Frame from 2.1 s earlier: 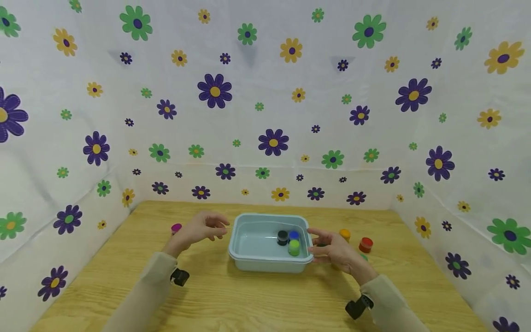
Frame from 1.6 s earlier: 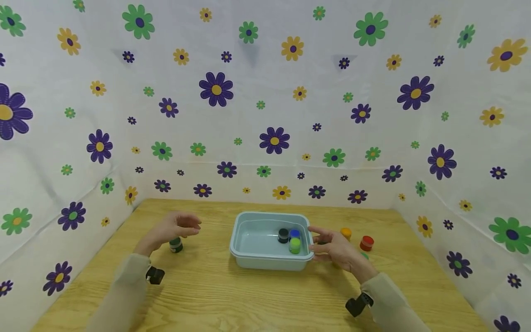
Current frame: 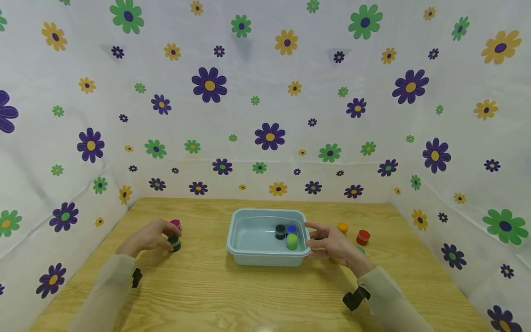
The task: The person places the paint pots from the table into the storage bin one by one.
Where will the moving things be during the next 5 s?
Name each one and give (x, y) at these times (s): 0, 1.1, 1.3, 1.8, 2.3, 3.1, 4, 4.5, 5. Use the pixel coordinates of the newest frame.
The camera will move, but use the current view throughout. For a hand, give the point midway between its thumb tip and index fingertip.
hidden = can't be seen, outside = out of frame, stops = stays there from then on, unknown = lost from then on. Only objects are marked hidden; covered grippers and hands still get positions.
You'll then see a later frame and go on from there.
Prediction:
dark green paint pot: (173, 243) (201, 221) (209, 220) (226, 219) (244, 221) (265, 234) (278, 239) stops
left hand: (182, 240) (209, 218) (216, 218) (232, 216) (250, 220) (271, 231) (282, 238) stops

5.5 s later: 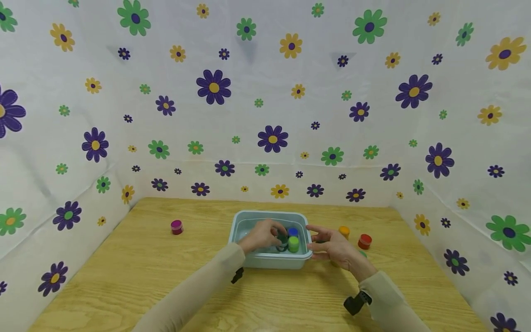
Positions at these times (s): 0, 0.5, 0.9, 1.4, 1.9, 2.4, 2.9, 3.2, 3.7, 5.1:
magenta paint pot: (177, 227) (177, 227) (177, 227) (177, 227) (177, 227) (177, 227) (177, 227) (176, 226) (177, 223) (213, 210)
left hand: (284, 237) (276, 224) (253, 214) (224, 213) (198, 211) (185, 214) (184, 219) (185, 222) (188, 220) (221, 205)

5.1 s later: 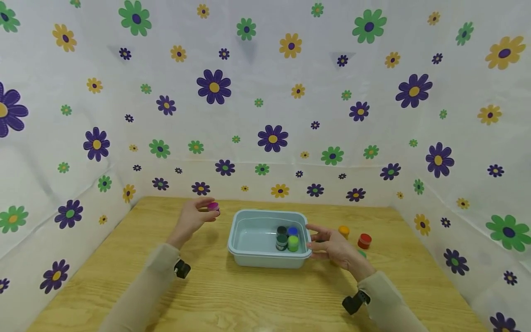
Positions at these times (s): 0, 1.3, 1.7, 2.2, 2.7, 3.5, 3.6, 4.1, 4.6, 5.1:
magenta paint pot: (213, 209) (251, 218) (259, 222) (265, 226) (267, 232) stops
left hand: (221, 204) (258, 215) (266, 218) (272, 224) (273, 230) (273, 229) (273, 229) (274, 228) (273, 227) (272, 220)

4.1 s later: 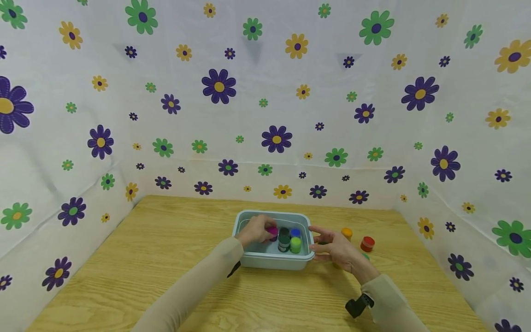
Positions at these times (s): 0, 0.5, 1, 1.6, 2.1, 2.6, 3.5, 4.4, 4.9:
ochre yellow paint pot: hidden hidden hidden hidden hidden (340, 262) (340, 262) (339, 259) (333, 251)
left hand: (276, 229) (276, 228) (275, 221) (264, 215) (249, 218) (239, 221) (240, 226) stops
right hand: (310, 234) (310, 234) (310, 234) (310, 234) (311, 234) (316, 234) (332, 246) (337, 256) (331, 248)

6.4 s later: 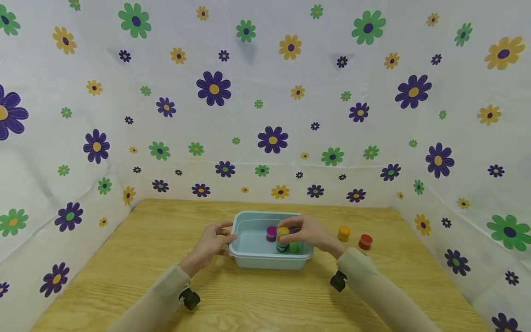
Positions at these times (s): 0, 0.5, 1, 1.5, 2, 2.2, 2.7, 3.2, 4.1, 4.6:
ochre yellow paint pot: (283, 234) (273, 238) (270, 241) stops
right hand: (280, 232) (270, 235) (268, 238) (269, 240) (268, 241) (268, 240) (272, 232) (288, 221) (315, 223) (318, 234)

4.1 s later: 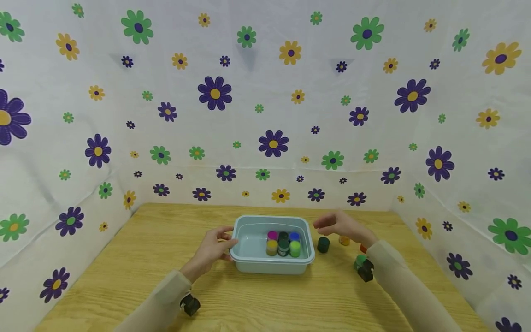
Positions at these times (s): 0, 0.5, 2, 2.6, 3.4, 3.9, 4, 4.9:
dark teal paint pot: (323, 244) (323, 245) (317, 226) (299, 224) (273, 234) (259, 237) stops
right hand: (316, 226) (319, 238) (311, 223) (295, 222) (269, 230) (258, 232) stops

